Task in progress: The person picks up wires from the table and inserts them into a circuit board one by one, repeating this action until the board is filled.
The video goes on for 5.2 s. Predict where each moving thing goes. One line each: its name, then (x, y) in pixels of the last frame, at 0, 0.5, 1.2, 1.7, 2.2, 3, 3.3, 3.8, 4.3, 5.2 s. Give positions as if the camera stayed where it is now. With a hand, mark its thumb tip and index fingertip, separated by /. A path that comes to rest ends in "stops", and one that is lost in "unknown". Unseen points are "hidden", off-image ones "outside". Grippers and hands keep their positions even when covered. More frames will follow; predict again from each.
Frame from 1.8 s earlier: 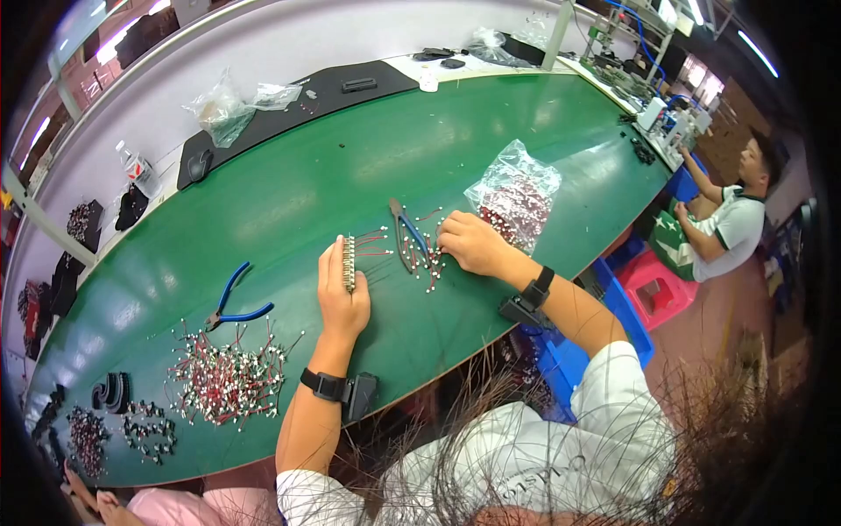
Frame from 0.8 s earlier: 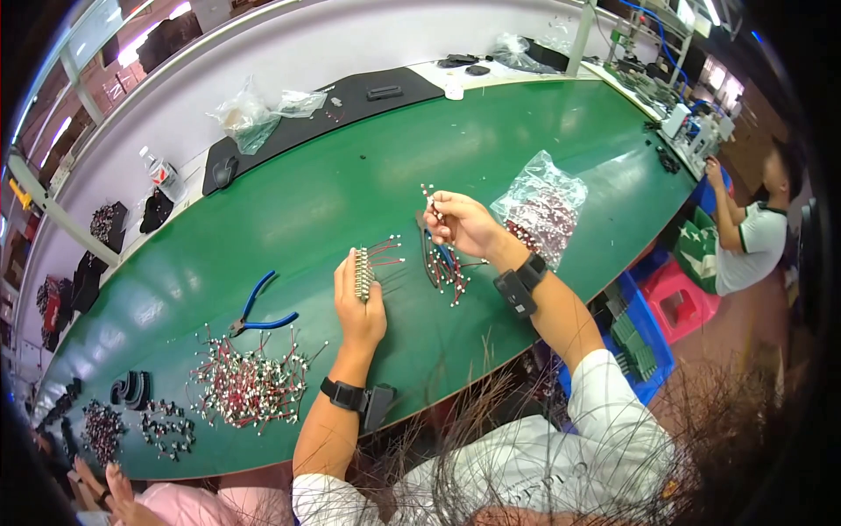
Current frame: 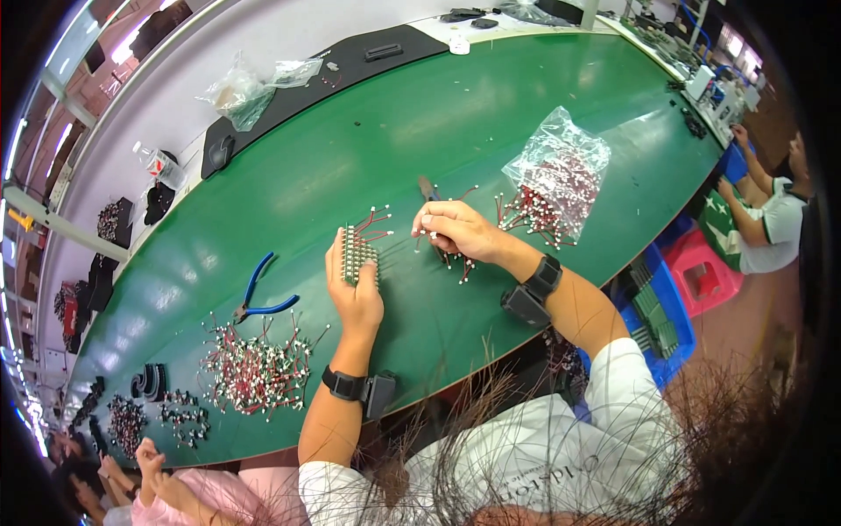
green circuit board with white connectors: (356, 255) (357, 256) (366, 255) (385, 258) (387, 258) (390, 258) (392, 258) (393, 259) (390, 258) (351, 257)
bunch of red wires with white plugs: (427, 234) (434, 234) (416, 271) (418, 260) (421, 259) (422, 260) (425, 260) (426, 259) (423, 261) (415, 261)
left hand: (367, 263)/(345, 230) (367, 262)/(344, 230) (374, 263)/(351, 230) (393, 259)/(374, 227) (397, 258)/(377, 229) (401, 261)/(380, 228) (401, 262)/(380, 227) (401, 263)/(382, 227) (400, 262)/(379, 228) (363, 259)/(341, 230)
right hand: (421, 220)/(414, 234) (428, 216)/(408, 202) (406, 268)/(401, 264) (403, 260)/(399, 251) (405, 257)/(402, 250) (404, 258)/(402, 253) (407, 261)/(410, 260) (409, 259)/(412, 258) (405, 260)/(408, 257) (405, 258)/(394, 235)

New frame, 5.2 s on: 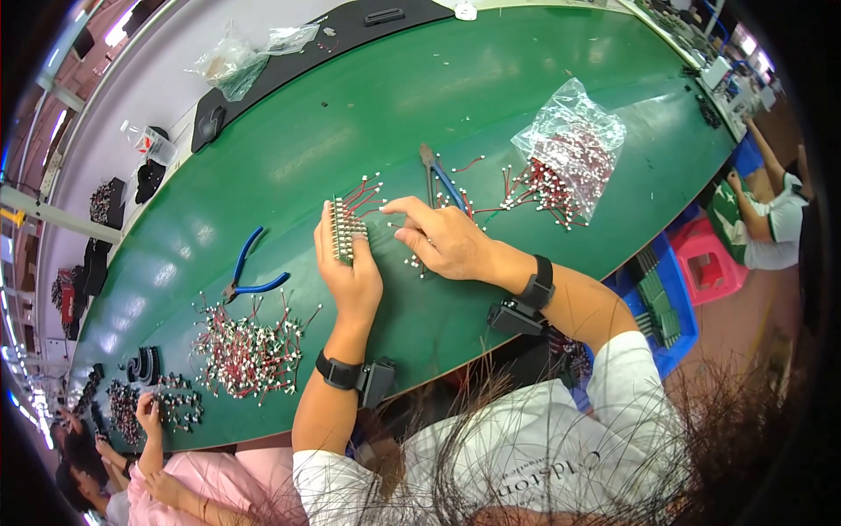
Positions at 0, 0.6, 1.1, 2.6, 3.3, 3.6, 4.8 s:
green circuit board with white connectors: (344, 231) (357, 230) (380, 233) (387, 233) (391, 235) (393, 236) (344, 230)
bunch of red wires with white plugs: (414, 237) (421, 246) (421, 249) (425, 249) (430, 250) (431, 248) (422, 228)
left hand: (357, 234)/(333, 202) (368, 236)/(343, 200) (390, 233)/(367, 200) (397, 237)/(373, 199) unknown
right hand: (403, 234)/(391, 208) (401, 243)/(399, 233) (399, 242)/(403, 235) (402, 243)/(405, 238) (404, 245)/(412, 240) (405, 242)/(413, 238) (409, 231)/(408, 227)

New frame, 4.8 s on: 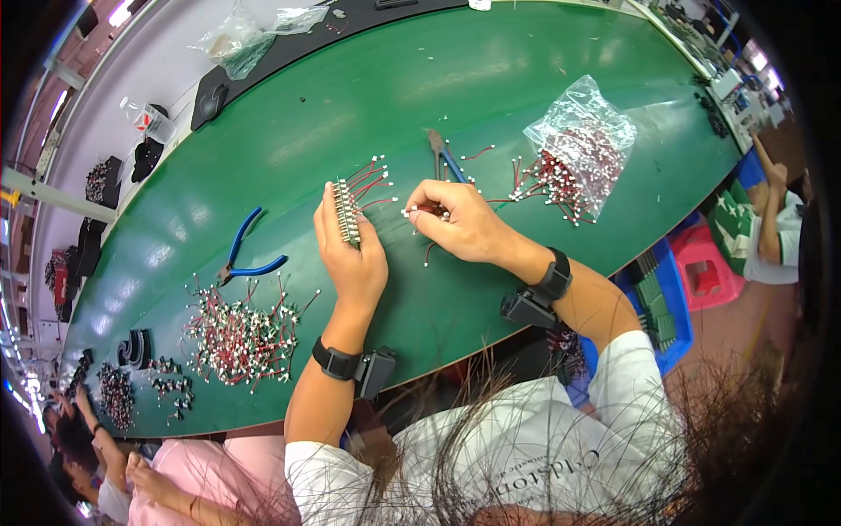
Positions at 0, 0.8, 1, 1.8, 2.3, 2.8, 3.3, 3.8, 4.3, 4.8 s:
green circuit board with white connectors: (346, 213) (353, 213) (353, 214) (368, 214) (380, 217) (387, 218) stops
bunch of red wires with white plugs: (427, 214) (424, 226) (425, 229) (428, 239) stops
left hand: (358, 218)/(331, 183) (363, 219)/(336, 182) (363, 220)/(336, 182) (377, 224)/(353, 182) (391, 226)/(367, 183) (401, 226)/(373, 182) stops
right hand: (414, 216)/(413, 212) (412, 233)/(409, 218) (413, 234)/(411, 220) (405, 240)/(406, 232) (407, 235)/(407, 227) (406, 234)/(405, 228) (408, 236)/(413, 229) stops

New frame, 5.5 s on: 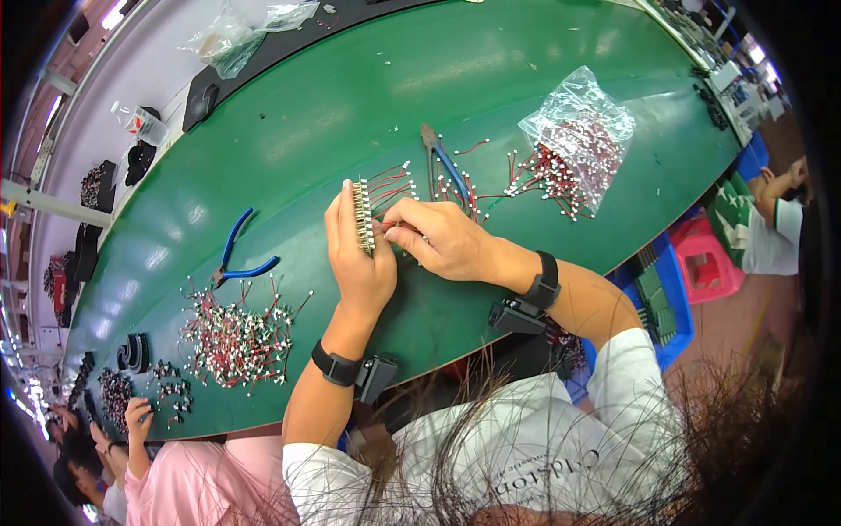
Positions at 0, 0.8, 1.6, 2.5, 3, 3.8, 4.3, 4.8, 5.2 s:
green circuit board with white connectors: (363, 216) (336, 214) (372, 218) (378, 219) (359, 216) (327, 213) (326, 212) (333, 212) (349, 212)
bunch of red wires with white plugs: (413, 234) (415, 238) (413, 242) (402, 233) (396, 228) (403, 240) (402, 248) (400, 256) (410, 250)
left hand: (374, 224)/(348, 182) (349, 219)/(318, 183) (382, 221)/(356, 179) (389, 225)/(364, 179) (369, 226)/(344, 183) (339, 216)/(312, 186) (341, 217)/(314, 187) (344, 217)/(316, 185) (358, 219)/(334, 181)
right hand: (393, 234)/(389, 222) (396, 243)/(395, 236) (397, 237)/(398, 230) (398, 240)/(400, 233) (394, 232)/(393, 222) (401, 235)/(396, 227) (405, 264)/(365, 258) (399, 263)/(384, 255) (396, 261)/(385, 252)

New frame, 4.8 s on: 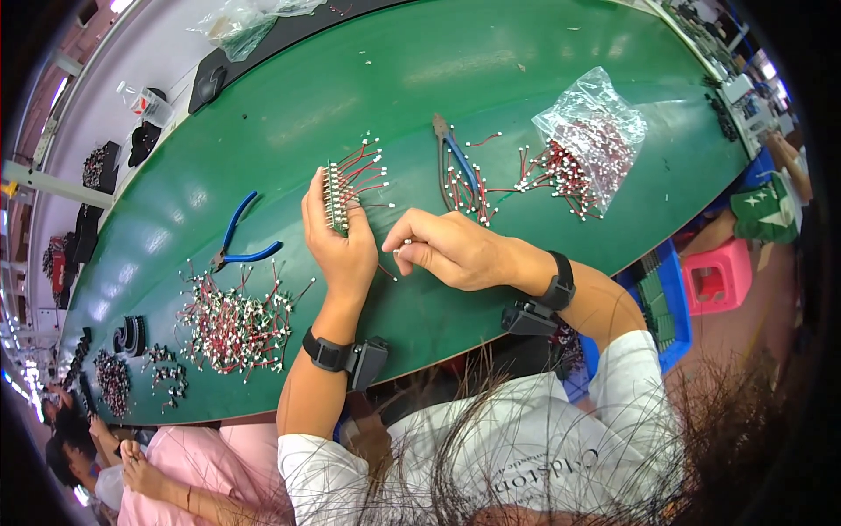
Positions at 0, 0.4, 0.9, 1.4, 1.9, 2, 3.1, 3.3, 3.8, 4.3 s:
green circuit board with white connectors: (338, 199) (355, 198) (368, 205) (374, 206) (384, 206) (384, 206) (340, 203) (349, 204) (365, 209) (371, 210)
bunch of red wires with white plugs: (406, 246) (417, 240) (413, 228) (413, 234) (412, 239) (412, 241) (418, 206) (410, 201) (417, 196) (409, 197)
left hand: (349, 204)/(322, 170) (364, 206)/(341, 166) (385, 210)/(360, 168) (392, 212)/(364, 169) (401, 211)/(372, 167) (401, 211)/(372, 167) (347, 199)/(337, 175) (351, 198)/(352, 181) (367, 204)/(369, 190) (374, 207)/(374, 185)
right hand: (405, 253)/(389, 244) (401, 250)/(390, 241) (400, 233)/(398, 227) (401, 238)/(402, 227) (404, 241)/(410, 234) (403, 241)/(411, 234) (413, 208)/(413, 200) (415, 203)/(409, 195) (422, 199)/(411, 184) (418, 203)/(406, 188)

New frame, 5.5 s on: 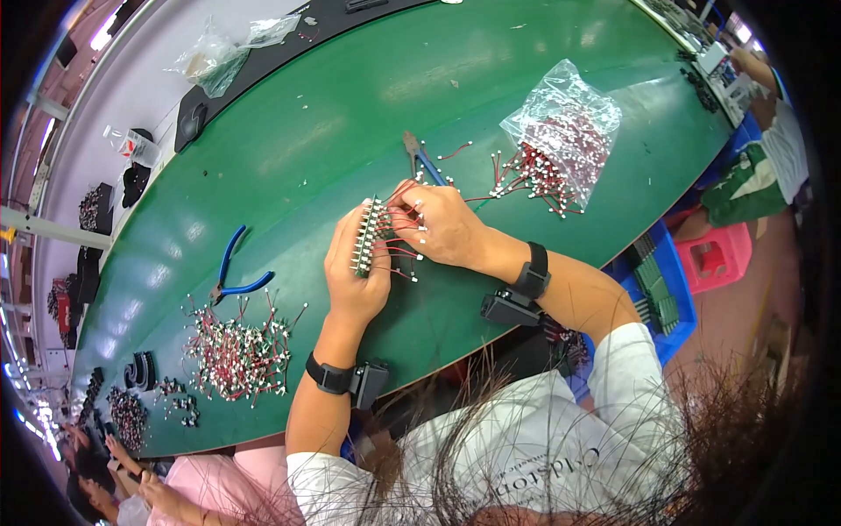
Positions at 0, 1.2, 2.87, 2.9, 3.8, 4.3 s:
green circuit board with white connectors: (367, 237) (367, 237) (324, 230) stops
left hand: (381, 238)/(369, 204) (382, 239)/(368, 204) (330, 229)/(312, 203) stops
right hand: (393, 224)/(400, 211) (392, 224)/(400, 211) (408, 232)/(381, 230) (411, 237)/(383, 234) (398, 256)/(391, 248) (397, 271)/(389, 262)

